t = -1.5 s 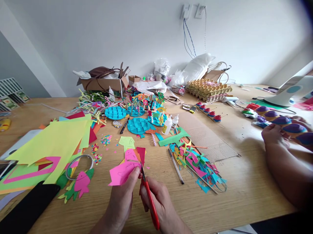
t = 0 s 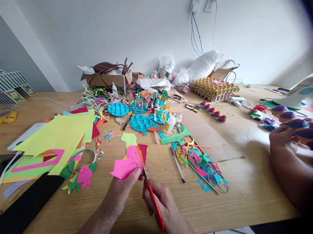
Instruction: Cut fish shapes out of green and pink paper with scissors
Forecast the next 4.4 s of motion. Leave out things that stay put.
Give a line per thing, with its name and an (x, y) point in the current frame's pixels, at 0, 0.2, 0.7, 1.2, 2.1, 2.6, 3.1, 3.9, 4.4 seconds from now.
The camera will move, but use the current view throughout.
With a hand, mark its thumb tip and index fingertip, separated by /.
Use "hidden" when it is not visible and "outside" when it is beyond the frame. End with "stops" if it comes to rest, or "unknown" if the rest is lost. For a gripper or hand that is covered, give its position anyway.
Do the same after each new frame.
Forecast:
pink paper piece with fish outline: (126, 168) (126, 169) (127, 170) (128, 169) (128, 165) (129, 165) (130, 164) stops
left hand: (140, 167)/(141, 170) (141, 168)/(141, 172) (142, 170)/(143, 173) (142, 170)/(144, 176) (141, 173)/(144, 178) (138, 171)/(140, 177) (138, 172)/(139, 179) (140, 173)/(140, 181) (139, 171)/(136, 181)
right hand: (143, 187)/(150, 205) (144, 188)/(150, 205) (146, 189)/(152, 207) (146, 191)/(154, 208) (144, 194)/(156, 208) stops

